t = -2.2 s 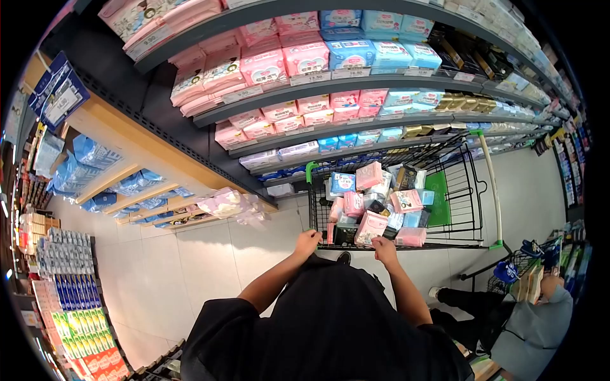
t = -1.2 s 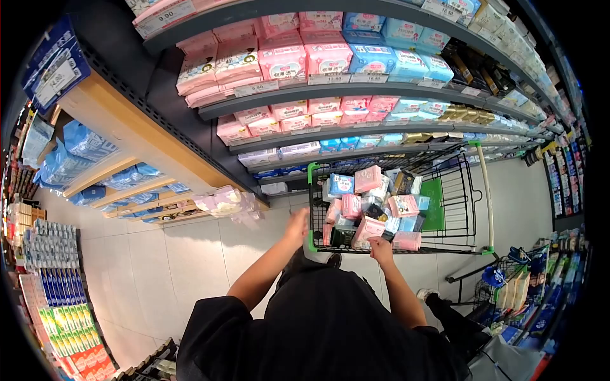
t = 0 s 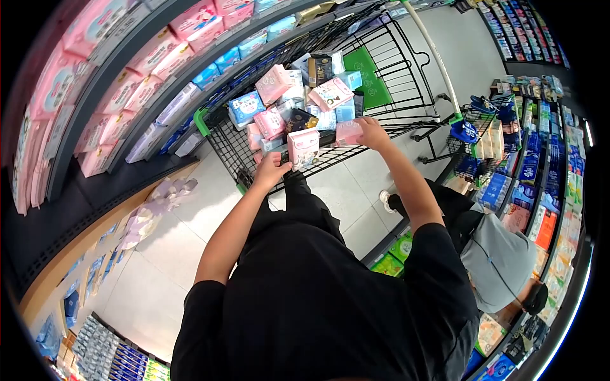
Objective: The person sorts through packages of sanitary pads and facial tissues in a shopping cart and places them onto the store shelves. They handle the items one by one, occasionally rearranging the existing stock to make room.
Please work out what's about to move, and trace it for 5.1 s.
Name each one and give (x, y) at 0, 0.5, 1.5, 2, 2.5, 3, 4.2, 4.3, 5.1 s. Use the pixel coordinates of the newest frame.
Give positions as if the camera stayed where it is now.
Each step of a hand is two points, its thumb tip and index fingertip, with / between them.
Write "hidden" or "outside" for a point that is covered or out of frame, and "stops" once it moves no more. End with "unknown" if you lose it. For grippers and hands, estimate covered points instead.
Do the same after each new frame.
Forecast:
pink and white illustrated pad pack: (303, 150) (306, 143) (265, 146) (197, 170) (120, 175) (89, 176) (16, 174) hidden hidden
pink and white illustrated pad pack: (350, 132) (347, 132) (285, 102) (249, 90) (177, 76) (113, 110) (24, 110) (21, 129) hidden
left hand: (291, 164)/(278, 155) (309, 149)/(297, 139) (242, 148)/(258, 123) (176, 182)/(178, 163) (102, 195)/(100, 181) (67, 201)/(70, 185) unknown
right hand: (359, 140)/(356, 119) (358, 140)/(347, 123) (305, 109)/(289, 86) (261, 101)/(254, 85) (181, 90)/(174, 61) (104, 138)/(102, 105) unknown

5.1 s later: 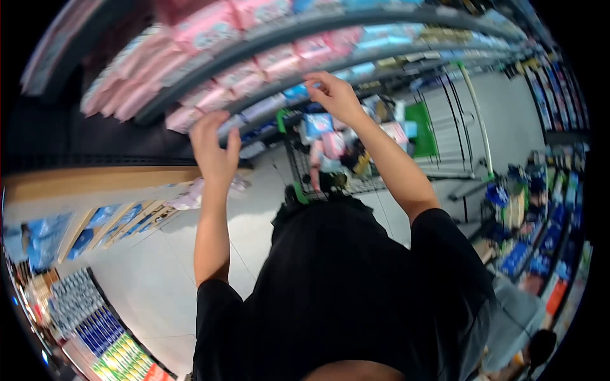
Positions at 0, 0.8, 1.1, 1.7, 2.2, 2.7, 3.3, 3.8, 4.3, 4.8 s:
pink and white illustrated pad pack: (395, 134) (395, 134) (395, 134) (384, 134) (382, 132) (395, 126) (360, 157) (156, 78) (88, 84) (87, 92)
black and gold pad pack: (356, 157) (354, 158) (361, 151) (367, 176) (359, 175) (370, 168) (362, 160) (356, 154) stops
left hand: (234, 129)/(226, 115) (347, 179)/(343, 171) (355, 176)/(346, 164) (378, 180)/(361, 176) (368, 182)/(353, 179) (380, 174)/(368, 169) (363, 169)/(352, 166) (151, 115)/(168, 99) (101, 103)/(110, 101) (123, 78)/(113, 77)
right hand: (311, 90)/(306, 76) (357, 146)/(367, 145) (377, 145)/(374, 138) (398, 137)/(406, 134) (386, 140)/(396, 137) (412, 129)/(409, 126) (380, 150)/(371, 141) (381, 133)/(373, 131) (384, 139)/(378, 137) (366, 115)/(370, 112)

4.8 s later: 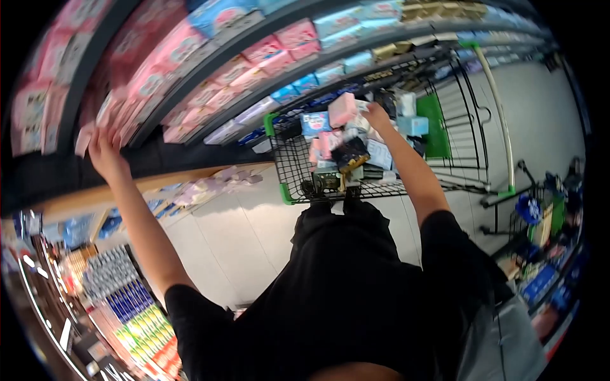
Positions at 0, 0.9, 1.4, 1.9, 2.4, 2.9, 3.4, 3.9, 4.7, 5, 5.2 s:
pink and white illustrated pad pack: (342, 110) (329, 151) (312, 137) (300, 125) (98, 108) stops
black and gold pad pack: (350, 154) (350, 154) (350, 154) (350, 154) (350, 154) (350, 154) (350, 154) (349, 154) (383, 159) (386, 160) (381, 153)
left hand: (103, 132)/(99, 129) (317, 178)/(314, 151) (301, 144)/(302, 139) (282, 145)/(279, 135) (80, 128)/(90, 120) (97, 104)/(98, 101) (254, 157)/(259, 158) (310, 198)/(311, 195) (335, 149)/(321, 143) (322, 142)/(314, 136) (311, 149)/(311, 142)
right hand: (360, 113)/(367, 108) (344, 148)/(339, 147) (347, 124)/(340, 119) (346, 146)/(336, 138) (371, 159)/(364, 154) (363, 163)/(357, 159) (376, 169)/(378, 162) (351, 155)/(367, 151) (389, 167)/(399, 167) (394, 160)/(400, 160) (396, 152)/(396, 150)

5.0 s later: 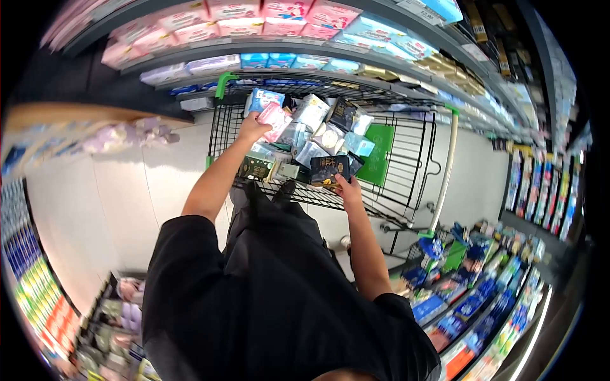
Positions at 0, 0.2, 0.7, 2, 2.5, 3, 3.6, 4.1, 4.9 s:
bright pink pad pack: (274, 121) (279, 134) (271, 111) hidden hidden hidden hidden hidden hidden
black and gold pad pack: (330, 170) (331, 163) (329, 169) (331, 169) (329, 168) (329, 170) (326, 169) (324, 170) (300, 170)
left hand: (270, 127)/(262, 117) (268, 134)/(268, 126) (257, 123)/(244, 101) unknown
right hand: (338, 174)/(340, 174) (346, 168)/(343, 165) (339, 178)/(343, 174) (338, 178)/(343, 175) (339, 179)/(343, 174) (341, 177)/(353, 173) (334, 174)/(348, 170) (333, 171)/(343, 172) (328, 148)/(324, 142)

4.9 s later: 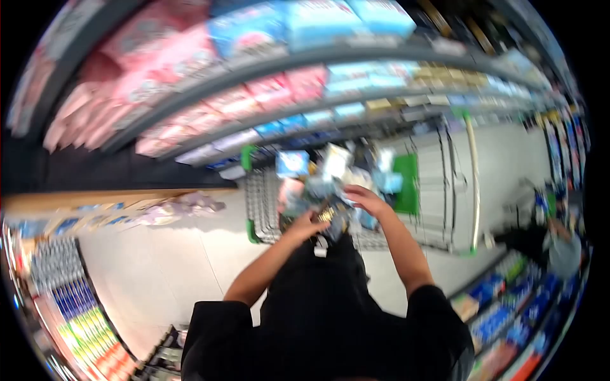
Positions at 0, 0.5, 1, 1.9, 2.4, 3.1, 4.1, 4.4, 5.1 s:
black and gold pad pack: (333, 219) (312, 214) (319, 204) (345, 215) stops
black and gold pad pack: (363, 157) (362, 154) (359, 165) (367, 206) (369, 207) hidden hidden (368, 226) hidden
blue pad pack with pink logo: (293, 163) (293, 163) (293, 163) (293, 163) (299, 161) (330, 194) outside outside outside
left hand: (328, 223)/(321, 214) (309, 221)/(304, 220) (315, 209)/(309, 209) (289, 166)/(272, 165) (298, 166)/(288, 169) (316, 191)/(323, 175) (234, 19)/outside (231, 0)/outside outside
right hand: (348, 195)/(347, 189) (358, 162)/(375, 159) (360, 177)/(361, 178) (370, 213)/(379, 198) (375, 215)/(384, 205) (331, 203)/(333, 186) (362, 204)/(359, 197) (367, 209)/(363, 203) (364, 209)/(362, 204)

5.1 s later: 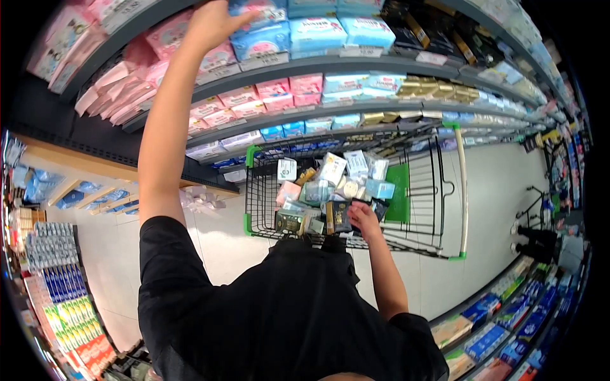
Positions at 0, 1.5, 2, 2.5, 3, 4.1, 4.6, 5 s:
black and gold pad pack: (337, 216) (337, 216) (337, 216) (337, 216) (337, 214) (327, 215) (325, 219) (329, 213)
blue pad pack with pink logo: (257, 11) hidden hidden hidden (246, 17) stops
dark green and gold pack: (291, 222) (291, 222) (296, 222) (309, 219) (299, 206) stops
left hand: (252, 13)/outside (287, 216)/(283, 208) (295, 220)/(288, 209) (303, 215)/(297, 207) (339, 218)/(326, 210) (324, 215)/(317, 214) (323, 222)/(313, 216) (333, 210)/(326, 199)
right hand: (354, 208)/(353, 204) (356, 227)/(364, 227) (360, 224)/(368, 225) (362, 223)/(368, 225) (357, 224)/(366, 224) (369, 216)/(374, 210) (383, 194)/(385, 181) (385, 182)/(380, 185)

